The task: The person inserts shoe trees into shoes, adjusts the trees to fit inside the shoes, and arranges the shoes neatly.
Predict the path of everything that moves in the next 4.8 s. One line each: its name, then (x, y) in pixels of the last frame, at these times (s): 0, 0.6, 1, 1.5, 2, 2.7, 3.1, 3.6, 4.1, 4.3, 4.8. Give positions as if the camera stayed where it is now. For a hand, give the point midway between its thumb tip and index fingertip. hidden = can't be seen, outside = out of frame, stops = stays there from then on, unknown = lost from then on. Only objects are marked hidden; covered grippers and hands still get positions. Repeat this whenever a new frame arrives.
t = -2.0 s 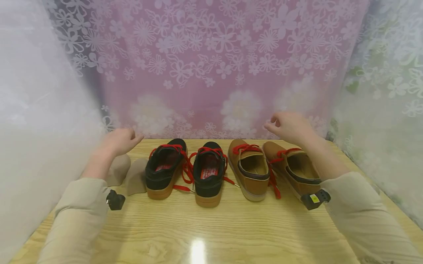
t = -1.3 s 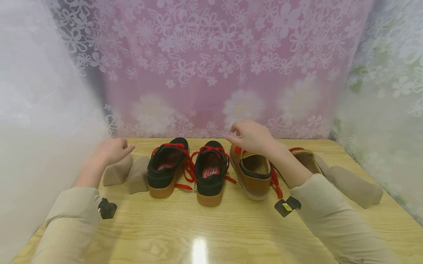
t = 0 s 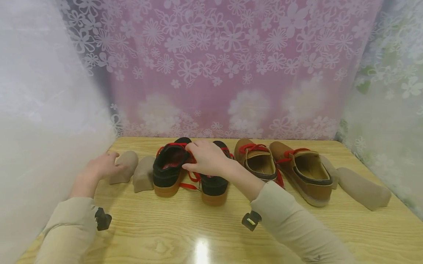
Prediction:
beige shoe tree: (125, 166) (125, 166) (126, 164) (127, 164) (127, 164) (126, 165) (126, 162) (129, 159) (128, 153) (128, 151) (131, 145)
left hand: (129, 159) (129, 164) (129, 169) (129, 171) (129, 173) (127, 171) (126, 166) (129, 164) (127, 155) (127, 154) (130, 148)
right hand: (190, 158) (180, 172) (179, 175) stops

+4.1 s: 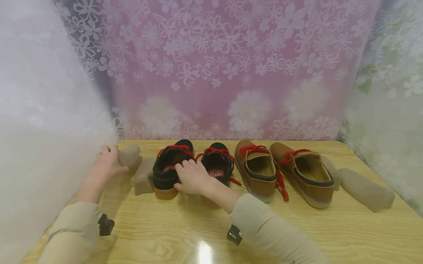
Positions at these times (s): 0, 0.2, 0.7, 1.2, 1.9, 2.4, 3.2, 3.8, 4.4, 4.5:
beige shoe tree: (128, 155) (127, 154) (130, 148) (137, 145) (146, 145) (149, 149) (153, 154) (155, 156) (157, 159) (157, 159)
left hand: (128, 158) (128, 157) (130, 150) (136, 146) (143, 147) (145, 149) (148, 153) (150, 154) (152, 157) (153, 158)

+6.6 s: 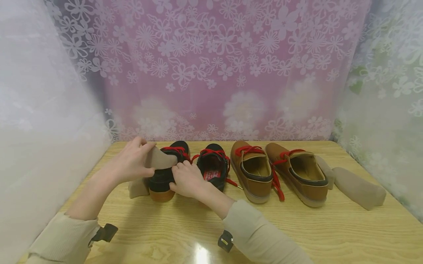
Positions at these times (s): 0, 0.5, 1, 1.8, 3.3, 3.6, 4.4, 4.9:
beige shoe tree: (160, 159) (163, 157) (165, 156) (166, 156) (168, 157) stops
left hand: (159, 156) (161, 153) (164, 152) (166, 153) (169, 154) (170, 155) (172, 156) (173, 156)

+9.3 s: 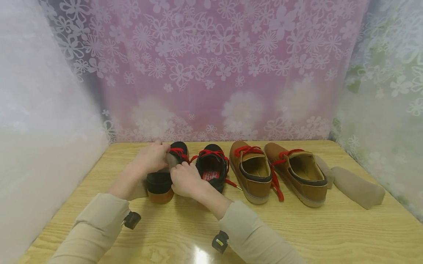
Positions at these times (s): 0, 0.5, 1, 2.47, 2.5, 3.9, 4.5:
left hand: (173, 160) (172, 161) (172, 159) (170, 156) (170, 156) (169, 160) (164, 158)

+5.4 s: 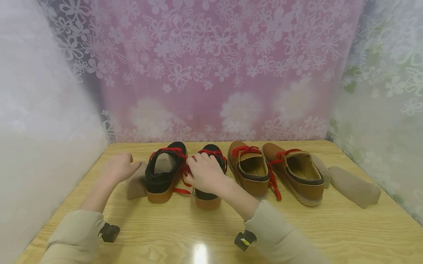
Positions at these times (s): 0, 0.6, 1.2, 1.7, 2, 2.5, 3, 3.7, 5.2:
beige shoe tree: (136, 183) (136, 183) (136, 183) (141, 177) (142, 177) (142, 174) (142, 174) (144, 175) (140, 165)
left hand: (141, 166) (139, 171) (142, 176) (143, 187) (143, 186) (143, 185) (142, 184) (141, 184) (131, 163)
right hand: (194, 170) (209, 169) (221, 174) (226, 178) stops

